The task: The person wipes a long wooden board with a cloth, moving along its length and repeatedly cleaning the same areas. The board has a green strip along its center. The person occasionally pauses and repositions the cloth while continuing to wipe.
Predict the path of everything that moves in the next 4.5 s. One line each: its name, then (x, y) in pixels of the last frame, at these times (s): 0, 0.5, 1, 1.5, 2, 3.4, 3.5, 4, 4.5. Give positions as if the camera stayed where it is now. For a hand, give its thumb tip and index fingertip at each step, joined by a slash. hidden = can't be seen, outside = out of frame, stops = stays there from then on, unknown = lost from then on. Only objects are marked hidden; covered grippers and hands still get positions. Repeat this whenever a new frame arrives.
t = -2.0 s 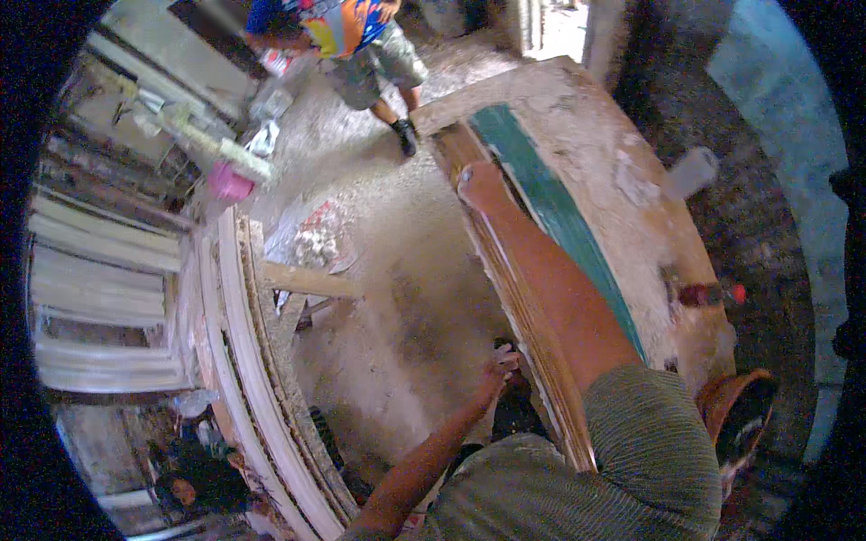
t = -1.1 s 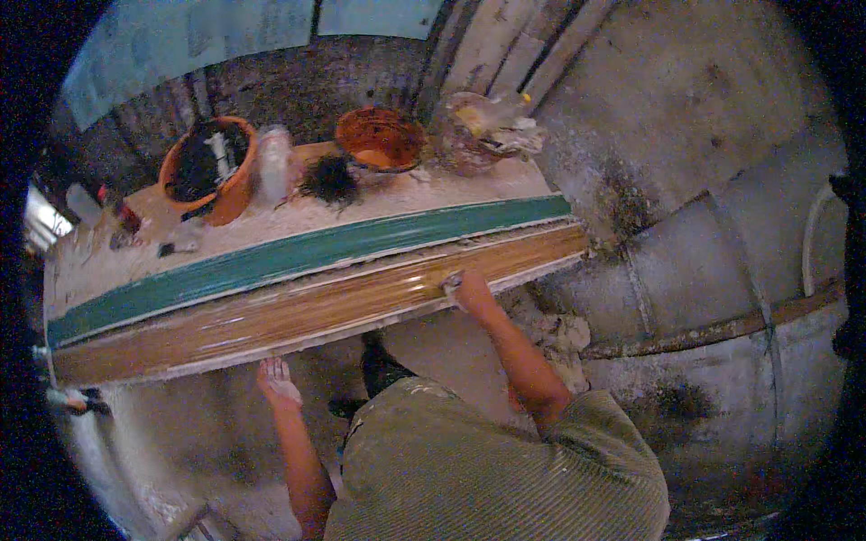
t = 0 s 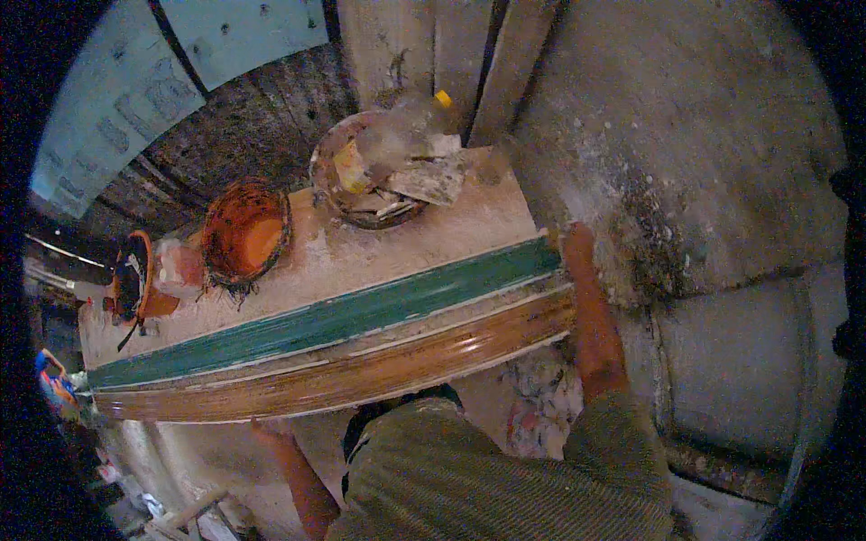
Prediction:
small paintbrush with yellowish bristles: (558, 241) (452, 273) (513, 253) (273, 314) (157, 340) (100, 367) (107, 367) (96, 366) (123, 362)
left hand: (253, 412)/(255, 404) (259, 423)/(261, 414) (250, 443)/(250, 434) (213, 441)/(218, 430) (182, 433)/(186, 427) (119, 417)/(123, 416) (119, 417)/(123, 415) (121, 420)/(125, 416) (148, 422)/(151, 418)
right hand: (559, 231)/(565, 227) (456, 262)/(468, 256) (511, 256)/(519, 247) (270, 311)/(273, 306) (153, 339)/(155, 336) (102, 365)/(102, 363) (107, 366)/(107, 364) (96, 365)/(100, 363) (121, 358)/(127, 357)

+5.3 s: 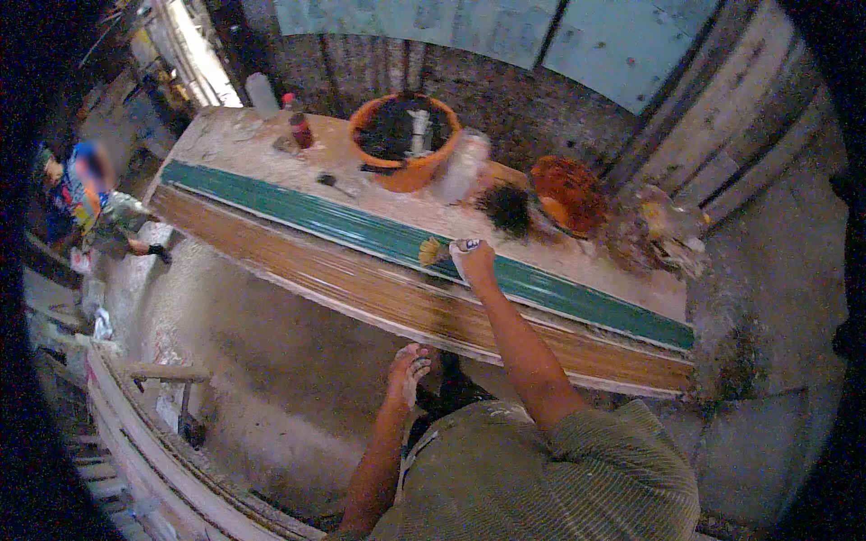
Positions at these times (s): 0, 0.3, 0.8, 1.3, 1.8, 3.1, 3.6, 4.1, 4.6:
small paintbrush with yellowish bristles: (444, 250) (533, 279) (665, 328) (667, 325) (505, 255) (177, 170) (230, 195) (409, 250) (599, 313)
left hand: (411, 351)/(415, 345) (470, 364)/(471, 357) (522, 376)/(523, 373) (498, 383)/(496, 376) (376, 352)/(381, 345) (212, 289)/(221, 287) (216, 299)/(224, 298) (370, 296)/(378, 289) (458, 298)/(460, 292)
right hand: (447, 242)/(465, 247) (540, 274)/(550, 278) (674, 321)/(675, 323) (673, 313)/(675, 314) (506, 248)/(510, 242) (174, 169)/(179, 166) (231, 194)/(237, 192) (416, 256)/(415, 251) (608, 323)/(609, 315)

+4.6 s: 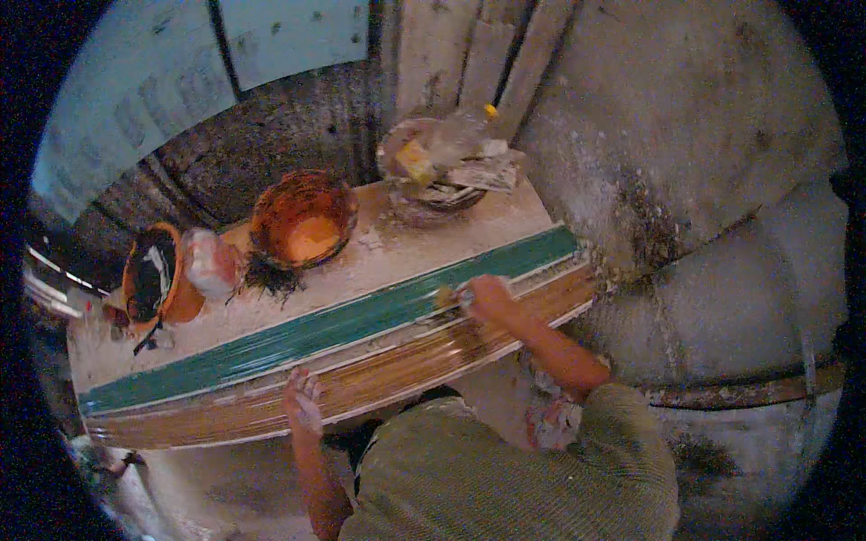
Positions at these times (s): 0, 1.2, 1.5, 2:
small paintbrush with yellowish bristles: (453, 298) (359, 288) (209, 380) hidden
left hand: (293, 380)/(299, 368) (267, 460)/(271, 445) (241, 495)/(244, 482) (185, 512)/(183, 501)
right hand: (469, 302)/(467, 292) (377, 272)/(380, 269) (213, 357)/(213, 363) (138, 314)/(138, 318)

